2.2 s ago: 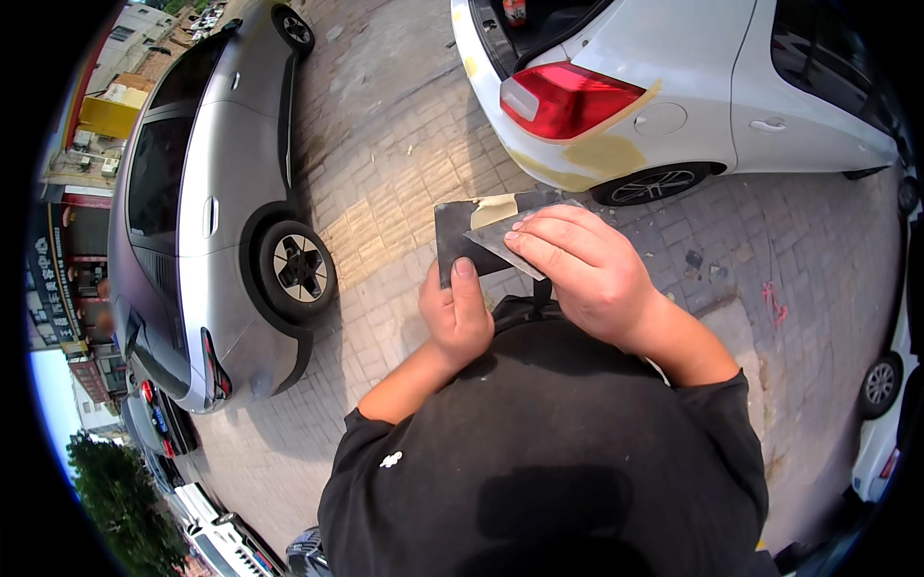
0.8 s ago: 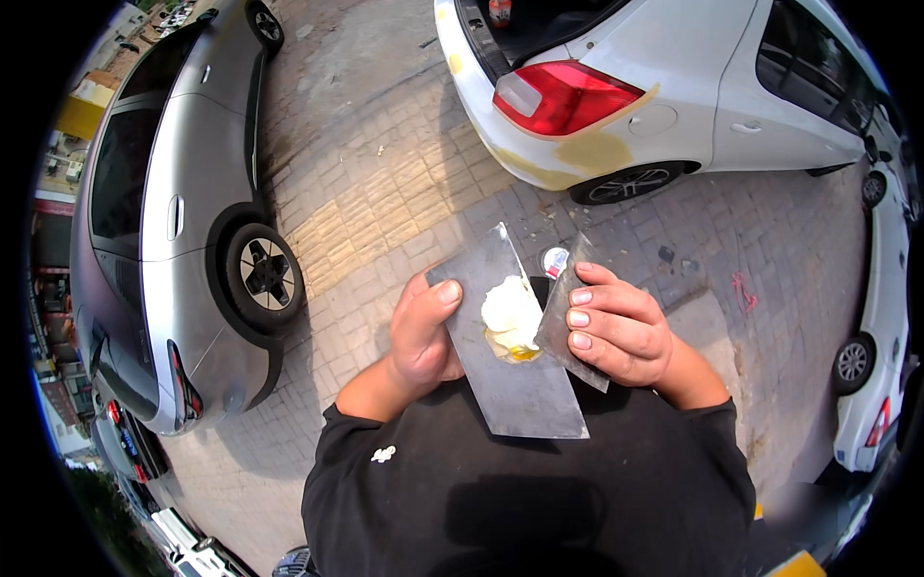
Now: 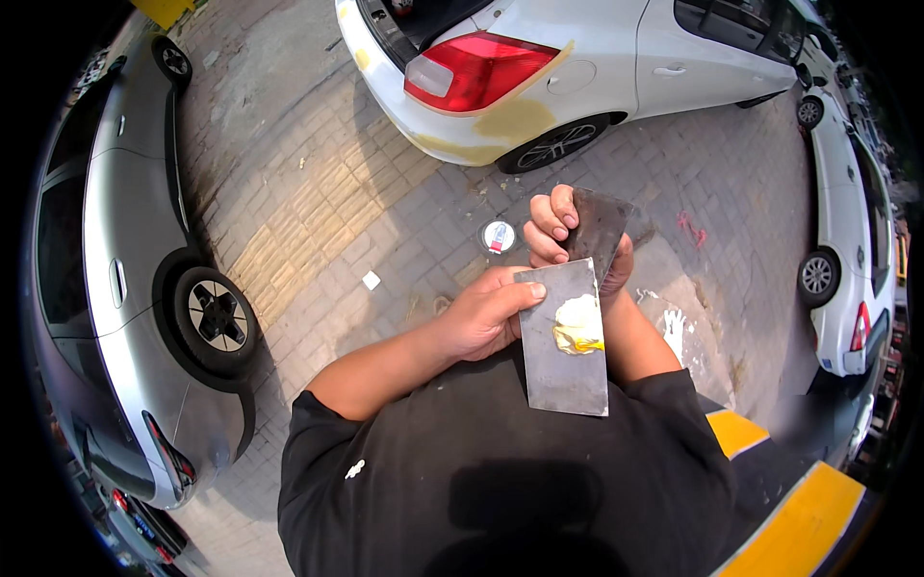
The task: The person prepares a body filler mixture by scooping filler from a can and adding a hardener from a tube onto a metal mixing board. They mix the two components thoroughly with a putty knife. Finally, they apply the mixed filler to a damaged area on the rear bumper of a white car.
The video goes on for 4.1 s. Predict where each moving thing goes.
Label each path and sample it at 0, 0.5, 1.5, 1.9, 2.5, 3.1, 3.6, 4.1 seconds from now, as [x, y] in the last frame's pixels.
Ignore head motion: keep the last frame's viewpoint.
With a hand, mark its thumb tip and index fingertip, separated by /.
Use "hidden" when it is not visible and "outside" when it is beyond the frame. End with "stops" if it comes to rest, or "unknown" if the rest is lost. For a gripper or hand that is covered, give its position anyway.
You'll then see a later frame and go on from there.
metal mixing board: [564, 338] [490, 282] [470, 275] [468, 249] [460, 228] [487, 242] [521, 231] [549, 289]
flat metal putty scraper: [601, 231] [582, 194] [618, 343] [621, 364] [538, 215] [534, 207] [612, 193] hidden
left hand: [538, 282]/[574, 281] [444, 245]/[481, 232] [417, 244]/[448, 226] [404, 237]/[432, 218] [443, 262]/[456, 221] [490, 267]/[495, 235] [467, 209]/[494, 184] [490, 266]/[526, 220]
right hand: [632, 238]/[575, 224] [599, 189]/[582, 171] [573, 340]/[580, 356] [615, 347]/[621, 353] [550, 207]/[536, 180] [552, 189]/[539, 163] [577, 222]/[634, 163] [540, 257]/[532, 214]

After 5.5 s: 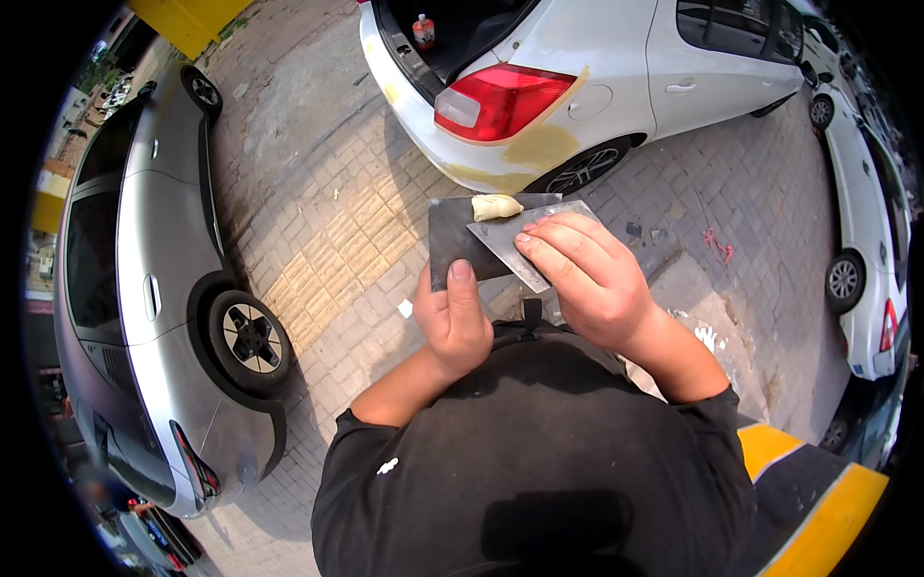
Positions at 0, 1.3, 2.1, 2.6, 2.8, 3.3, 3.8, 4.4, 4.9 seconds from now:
metal mixing board: [476, 235] [453, 225] [456, 232] [470, 284] [483, 295] [485, 251] [480, 253] [519, 262] [533, 238]
flat metal putty scraper: [525, 242] [497, 227] [506, 225] [525, 336] [537, 343] [631, 235] [590, 231] [561, 222] [669, 178]
left hand: [458, 269]/[473, 241] [443, 260]/[454, 228] [445, 263]/[452, 230] [418, 276]/[472, 240] [435, 278]/[493, 246] [412, 267]/[441, 219] [444, 296]/[453, 247] [532, 283]/[526, 244] [469, 224]/[504, 198]
right hand: [552, 276]/[534, 242] [534, 250]/[517, 214] [536, 261]/[519, 223] [543, 364]/[524, 365] [549, 359]/[535, 367] [630, 256]/[632, 221] [614, 226]/[600, 202] [576, 213]/[556, 200] [661, 211]/[682, 172]

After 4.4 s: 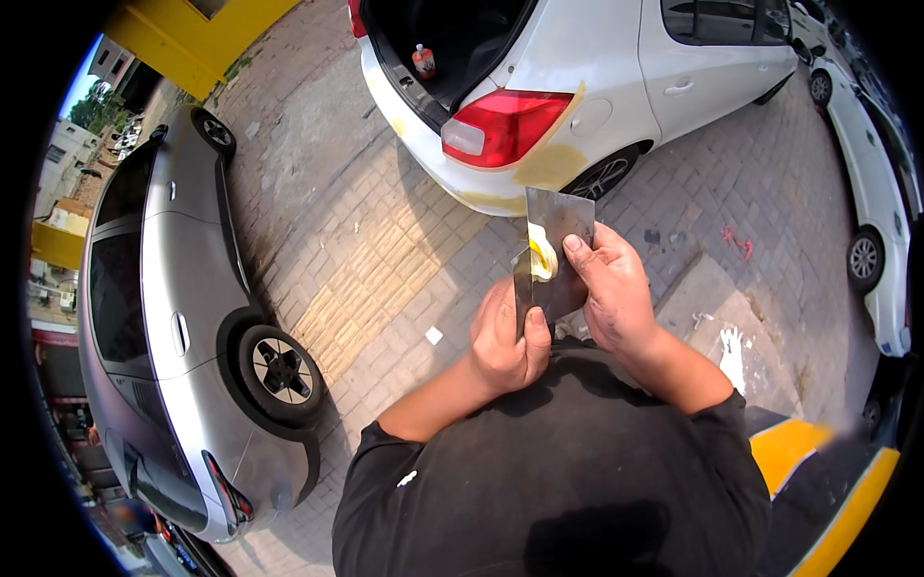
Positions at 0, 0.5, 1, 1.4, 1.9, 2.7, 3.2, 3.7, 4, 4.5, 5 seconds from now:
metal mixing board: [523, 291] [533, 267] [561, 335] [505, 262] [481, 259] [470, 264] [463, 266] [460, 270] [462, 268] [455, 267] [446, 270]
flat metal putty scraper: [560, 248] [661, 193] [626, 235] [594, 272] [539, 276] [520, 268] [512, 268] [509, 270] [505, 272] [501, 258] [504, 283]
left hand: [537, 309]/[528, 274] [471, 261]/[502, 232] [505, 315]/[537, 268] [463, 287]/[480, 251] [461, 292]/[475, 264] unknown
right hand: [574, 239]/[554, 228] [656, 227]/[673, 184] [557, 307]/[540, 275] [606, 279]/[603, 256] [561, 305]/[539, 273] [546, 301]/[526, 268] [544, 301]/[521, 266] [543, 298]/[522, 263] [541, 294]/[520, 259] [533, 286]/[512, 249] [531, 314]/[500, 292]

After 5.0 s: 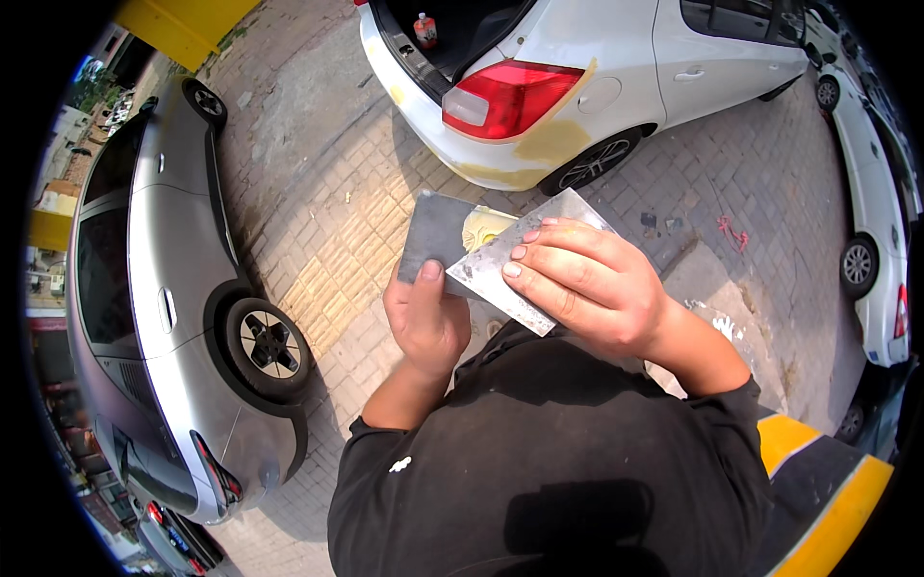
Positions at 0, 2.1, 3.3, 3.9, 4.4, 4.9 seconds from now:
metal mixing board: [456, 244] [540, 259] [572, 295] [573, 282] [570, 286] [540, 254]
flat metal putty scraper: [523, 261] [588, 235] [617, 212] [623, 210] [627, 208] [639, 228]
left hand: [430, 266]/[451, 234] [543, 289]/[551, 264] [530, 265]/[559, 247] [533, 257]/[561, 227] [510, 263]/[552, 240] [489, 261]/[511, 243]
right hand: [549, 295]/[520, 271] [607, 224]/[591, 204] [644, 201]/[627, 193] [581, 269]/[566, 247] [630, 234]/[626, 196] [642, 244]/[639, 223]

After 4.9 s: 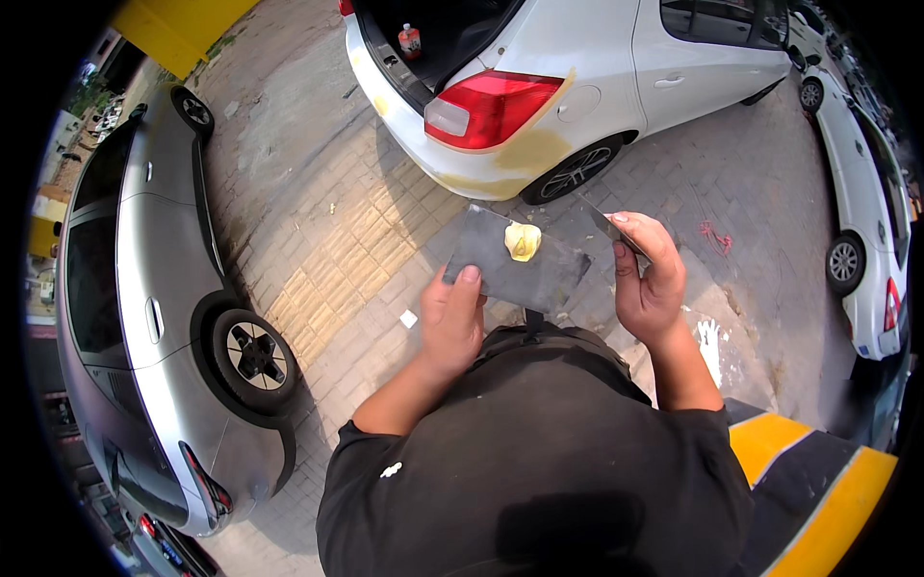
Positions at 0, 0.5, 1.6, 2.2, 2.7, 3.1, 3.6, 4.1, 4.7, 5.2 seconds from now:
metal mixing board: [515, 260] [475, 250] [455, 245] [457, 255] [457, 258] [446, 281] [487, 353] [463, 287] [511, 280] [526, 267]
flat metal putty scraper: [612, 231] [528, 268] [501, 254] [502, 245] [500, 245] [505, 322] [544, 342] [570, 272] [564, 235] [629, 249]
left hand: [465, 268]/[487, 250] [447, 281]/[465, 260] [438, 273]/[453, 252] [442, 282]/[452, 250] [441, 286]/[453, 255] [407, 294]/[442, 263] [425, 305]/[479, 285] [425, 321]/[437, 276] [519, 299]/[522, 270] [480, 242]/[512, 219]
right hand: [615, 246]/[611, 225] [546, 298]/[527, 267] [529, 285]/[510, 248] [533, 281]/[514, 245] [531, 281]/[510, 245] [530, 369]/[501, 342] [543, 360]/[541, 357] [594, 269]/[579, 240] [591, 226]/[576, 205] [609, 270]/[625, 221]

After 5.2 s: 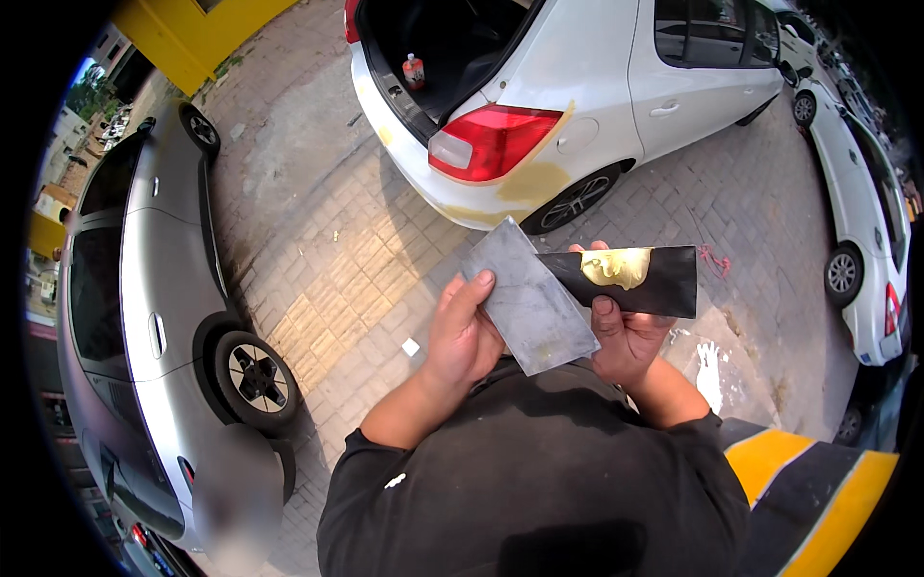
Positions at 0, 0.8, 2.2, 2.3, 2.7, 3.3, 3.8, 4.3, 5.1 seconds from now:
metal mixing board: [528, 299] [551, 337] [464, 274] [463, 273] [461, 274] [456, 271] [454, 272] [457, 274] [506, 356]
flat metal putty scraper: [624, 280] hidden [520, 282] [515, 284] [513, 275] [503, 275] [504, 274] [500, 287] [549, 384]
left hand: [485, 275]/[515, 254] [495, 305]/[541, 278] [447, 304]/[465, 281] [445, 305]/[464, 282] [445, 304]/[462, 277] [447, 305]/[463, 282] [447, 303]/[460, 274] [439, 303]/[452, 274] [457, 334]/[508, 313]
right hand: [605, 300]/[619, 255] [553, 316]/[547, 289] [544, 314]/[526, 279] [542, 312]/[520, 282] [543, 299]/[522, 272] [532, 304]/[514, 269] [530, 310]/[514, 268] [527, 317]/[510, 279] [556, 399]/[549, 404]

